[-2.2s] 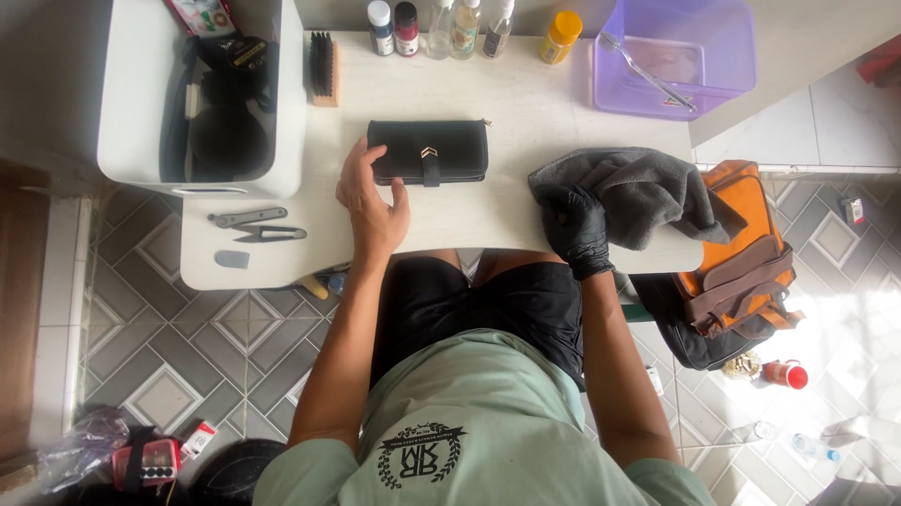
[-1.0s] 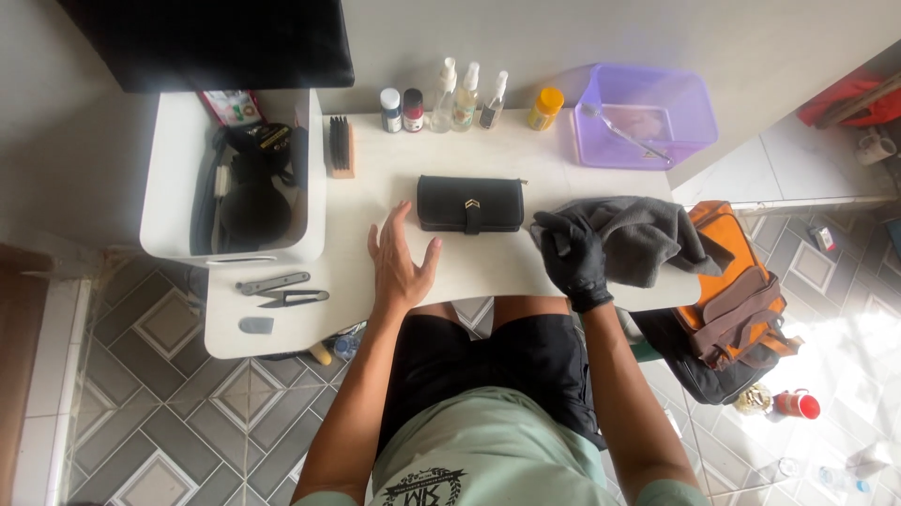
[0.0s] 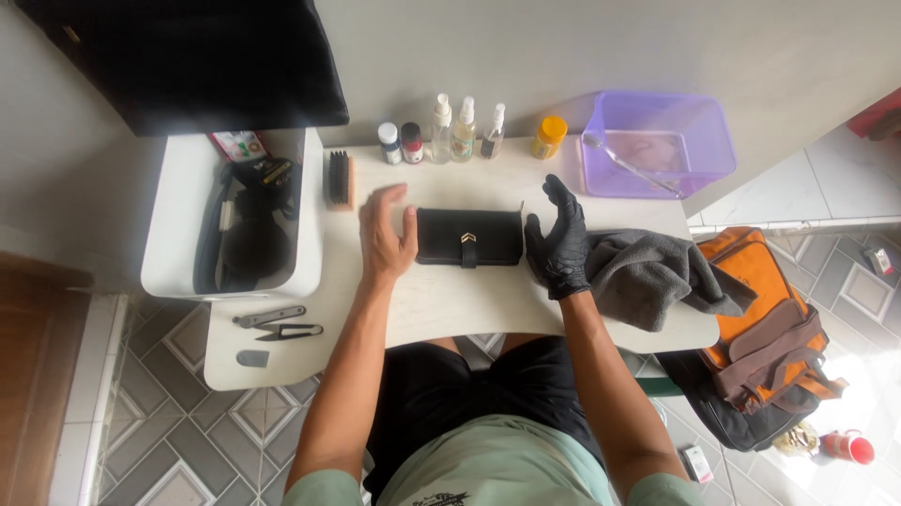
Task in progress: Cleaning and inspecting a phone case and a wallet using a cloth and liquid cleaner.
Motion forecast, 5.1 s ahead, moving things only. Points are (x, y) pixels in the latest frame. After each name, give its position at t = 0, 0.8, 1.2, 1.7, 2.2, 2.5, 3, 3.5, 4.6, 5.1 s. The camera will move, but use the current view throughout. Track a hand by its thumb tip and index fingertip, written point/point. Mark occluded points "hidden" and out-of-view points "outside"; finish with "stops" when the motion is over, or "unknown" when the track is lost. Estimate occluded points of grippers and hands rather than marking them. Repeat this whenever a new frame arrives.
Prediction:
small clear spray bottle with dark label: (493, 132) (551, 129) (571, 155) (534, 171) (530, 180) (534, 187) (527, 195) stops
left hand: (411, 205)/(403, 183) (408, 207)/(407, 190) (405, 206)/(405, 190) (401, 204)/(406, 190) (400, 204)/(406, 191) (403, 204)/(408, 192) (402, 206)/(409, 193) stops
right hand: (531, 217)/(549, 175) (568, 132)/(557, 83) (584, 135)/(558, 91) (552, 145)/(524, 130) (540, 146)/(523, 148) (540, 155)/(524, 156) (527, 167)/(512, 175) (529, 171)/(508, 186) (522, 173)/(508, 174) (526, 176)/(514, 157)

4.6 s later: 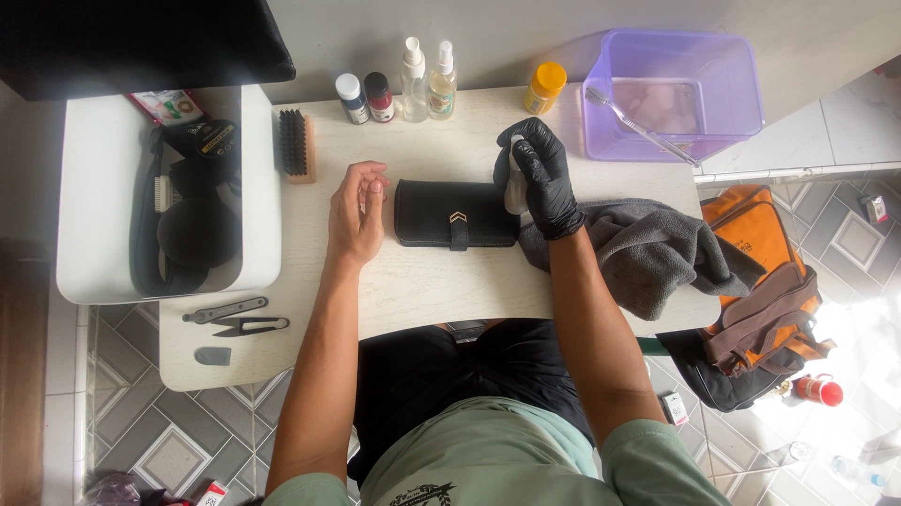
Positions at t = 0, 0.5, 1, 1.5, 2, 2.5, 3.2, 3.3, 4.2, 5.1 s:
small clear spray bottle with dark label: (515, 177) (513, 172) (511, 176) (505, 177) (499, 178) (499, 177) (500, 178) (498, 176) (484, 164) (486, 161)
right hand: (512, 143)/(495, 142) (517, 146)/(503, 121) (510, 138)/(493, 138) (497, 147)/(492, 143) (498, 147)/(479, 149) (500, 150)/(473, 145) (498, 147)/(480, 148) (502, 154)/(481, 148) (480, 153)/(488, 121) (479, 150)/(494, 114)

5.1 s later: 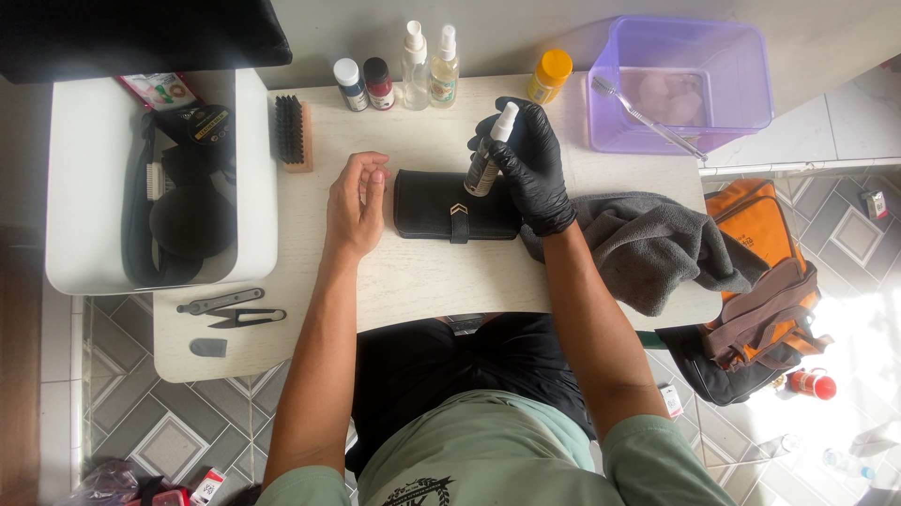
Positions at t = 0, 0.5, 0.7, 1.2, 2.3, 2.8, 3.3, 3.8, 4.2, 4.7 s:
small clear spray bottle with dark label: (489, 152) (497, 150) (511, 144) (494, 144) (489, 151) (494, 152) (491, 153) (492, 155) (491, 155) (488, 161)
right hand: (482, 141)/(497, 104) (494, 138)/(502, 97) (511, 127)/(512, 93) (489, 135)/(501, 95) (479, 146)/(490, 101) (489, 140)/(488, 100) (490, 143)/(484, 105) (487, 144)/(484, 106) (483, 145)/(481, 110) (476, 147)/(477, 120)

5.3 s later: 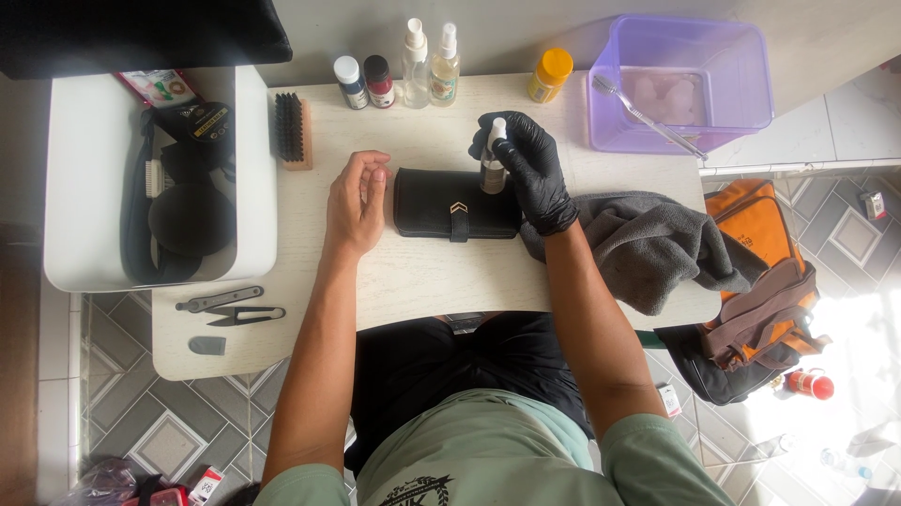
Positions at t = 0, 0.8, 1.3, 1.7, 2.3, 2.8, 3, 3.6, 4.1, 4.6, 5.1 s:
small clear spray bottle with dark label: (494, 159) (499, 173) (461, 193) (462, 195) (459, 192) (459, 193) (459, 192) (459, 195) (458, 194) (456, 195) (447, 183)
left hand: (375, 170)/(388, 162) (390, 178)/(399, 167) (473, 244)/(452, 210) (471, 239)/(449, 214) (469, 239)/(449, 215) (469, 239)/(448, 216) (470, 239)/(448, 216) (471, 239)/(448, 215) (471, 238)/(447, 215) (471, 239)/(446, 216) (466, 237)/(439, 214)
right hand: (488, 141)/(478, 122) (503, 128)/(481, 135) (469, 144)/(450, 143) (468, 149)/(463, 150) (475, 155)/(455, 151) (464, 154)/(457, 159) (464, 155)/(461, 159) (459, 159)/(464, 161) (453, 162)/(461, 162) (452, 160)/(458, 157) (439, 211)/(447, 129)

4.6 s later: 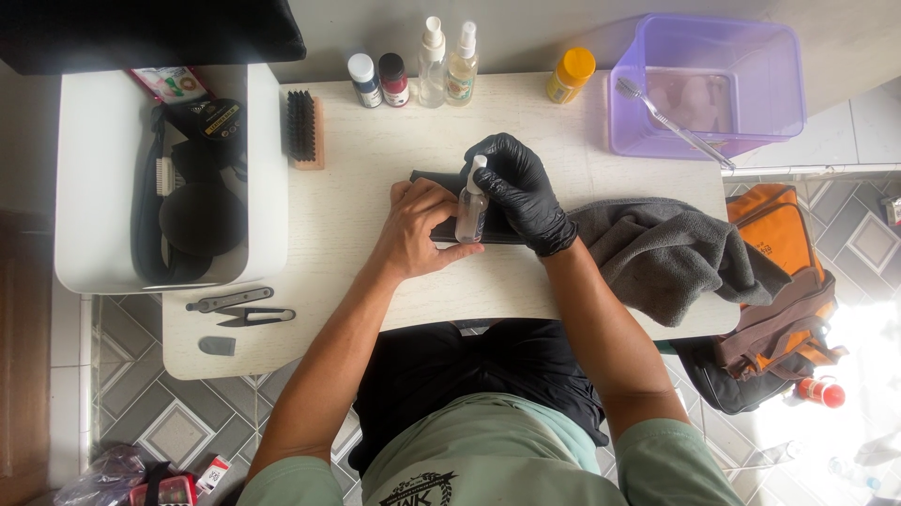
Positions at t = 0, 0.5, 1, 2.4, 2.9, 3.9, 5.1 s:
small clear spray bottle with dark label: (472, 202) (463, 189) (543, 228) (544, 216) (466, 219) (541, 127) (535, 130)
left hand: (485, 246)/(459, 222) (480, 244)/(452, 219) (420, 197)/(435, 189) (372, 177)/(398, 173) (371, 176)/(400, 174) (382, 174)/(404, 176) (408, 175)/(413, 183)
right hand: (468, 166)/(474, 163) (453, 218)/(464, 134) (537, 245)/(535, 188) (538, 237)/(533, 186) (459, 227)/(445, 165) (520, 135)/(568, 69) (166, 219)/(174, 206)

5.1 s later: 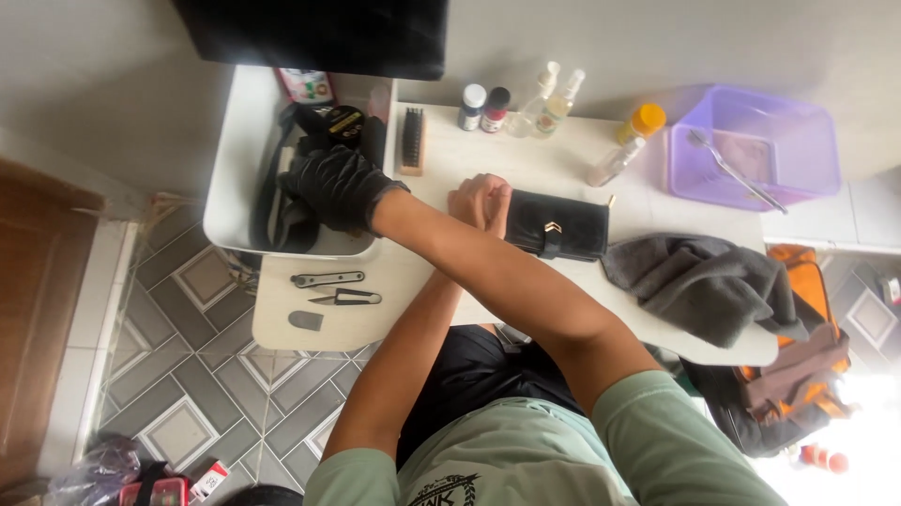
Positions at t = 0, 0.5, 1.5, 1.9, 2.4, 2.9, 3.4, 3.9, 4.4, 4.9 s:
round black sponge pad: (321, 191) (619, 216) (588, 223) (580, 237) (594, 230) (592, 235) (596, 245) (588, 240) (530, 209) (519, 199)
left hand: (507, 187)/(504, 196) (547, 254)/(511, 165) (527, 255)/(487, 153) (529, 259)/(501, 161) (557, 261)/(553, 231) (558, 262)/(545, 227) (551, 293)/(550, 287) stops
right hand: (293, 198)/(301, 188) (600, 221)/(597, 184) (572, 248)/(559, 208) (578, 259)/(558, 224) (597, 240)/(585, 209) (585, 243)/(576, 213) (600, 270)/(587, 232) (579, 264)/(581, 228) (516, 234)/(511, 212) (506, 223)/(499, 200)

